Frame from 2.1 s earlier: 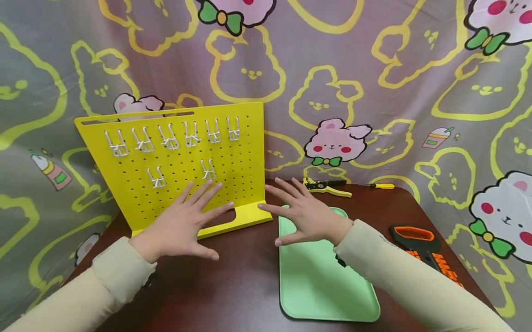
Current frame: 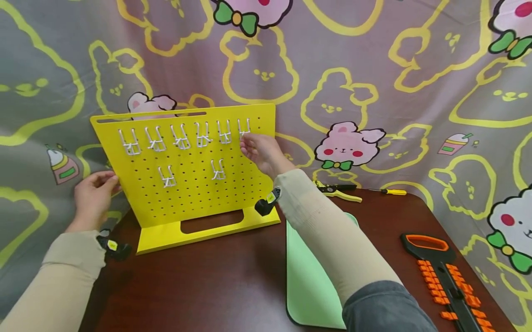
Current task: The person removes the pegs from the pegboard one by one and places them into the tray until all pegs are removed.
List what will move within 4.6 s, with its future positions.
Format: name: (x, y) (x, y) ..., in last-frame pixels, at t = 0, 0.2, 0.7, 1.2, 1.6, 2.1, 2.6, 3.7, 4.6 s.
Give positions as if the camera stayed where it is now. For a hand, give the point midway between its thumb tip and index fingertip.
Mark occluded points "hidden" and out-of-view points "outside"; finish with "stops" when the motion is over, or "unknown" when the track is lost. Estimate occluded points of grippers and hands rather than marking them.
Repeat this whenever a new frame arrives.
white metal peg hook: (244, 131) (245, 130) (248, 128) (287, 157) (307, 192) (305, 212) (301, 216) hidden hidden
right hand: (241, 134) (240, 132) (247, 140) (289, 170) (310, 204) (310, 223) (304, 223) (264, 160) (227, 136)

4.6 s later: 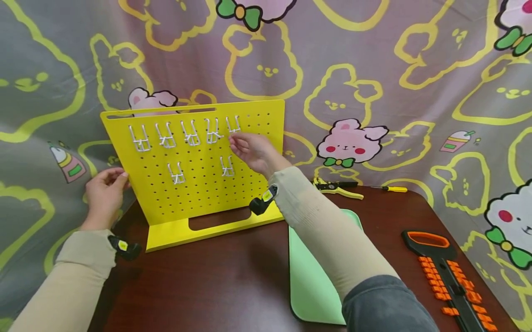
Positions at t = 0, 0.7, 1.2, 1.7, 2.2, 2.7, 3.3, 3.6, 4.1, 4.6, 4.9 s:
white metal peg hook: (234, 128) (272, 135) (315, 175) (321, 202) (315, 209) (311, 214) stops
right hand: (230, 134) (270, 146) (314, 184) (322, 210) (316, 217) (313, 220) (313, 219) (296, 194) (238, 144) (218, 132) (215, 134)

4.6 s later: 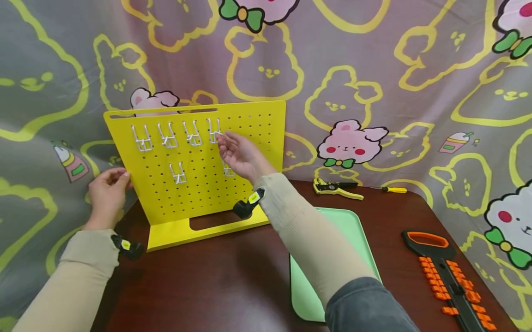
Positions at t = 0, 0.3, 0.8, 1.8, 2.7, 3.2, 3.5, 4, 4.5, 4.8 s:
white metal peg hook: (214, 134) (215, 133) (213, 131) (282, 154) (330, 204) (324, 210) stops
right hand: (220, 132) (217, 134) (210, 133) (282, 166) (332, 213) (326, 220) (325, 223) (328, 224) (296, 184) (254, 161)

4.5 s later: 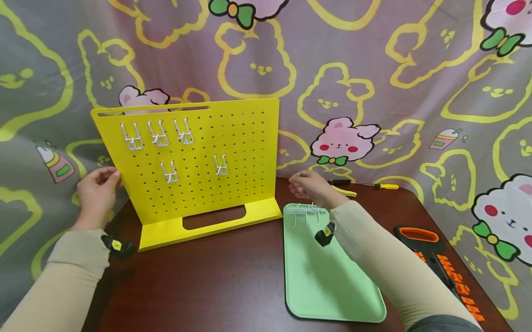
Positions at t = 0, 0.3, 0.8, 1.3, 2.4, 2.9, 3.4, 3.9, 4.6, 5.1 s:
white metal peg hook: (185, 136) (185, 136) (185, 136) (184, 133) (185, 125) (237, 126) (293, 147) (327, 178) (334, 204) (331, 210)
right hand: (289, 182) (247, 159) (202, 141) (182, 137) (180, 136) (237, 138) (293, 157) (329, 189) (336, 214) (331, 217)

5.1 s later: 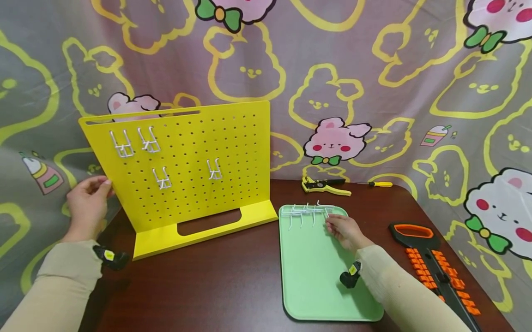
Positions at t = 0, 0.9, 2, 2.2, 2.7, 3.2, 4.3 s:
white metal peg hook: (149, 143) (149, 143) (149, 143) (149, 143) (149, 143) (153, 142) (160, 136)
right hand: (326, 217) (328, 225) (231, 166) (208, 160) (161, 150) (146, 147) (157, 148)

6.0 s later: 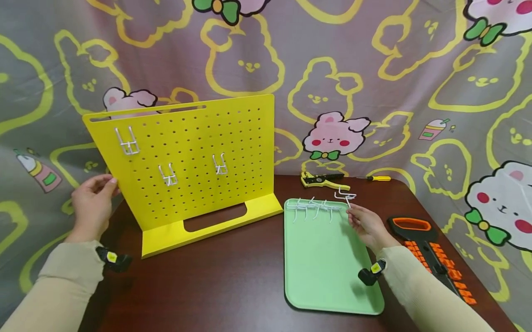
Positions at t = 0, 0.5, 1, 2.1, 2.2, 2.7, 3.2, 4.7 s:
white metal peg hook: (346, 197) (345, 204) (342, 210) hidden hidden (338, 211) stops
right hand: (348, 206) (347, 214) (341, 216) (295, 178) (282, 175) (219, 158) (164, 155) (114, 153)

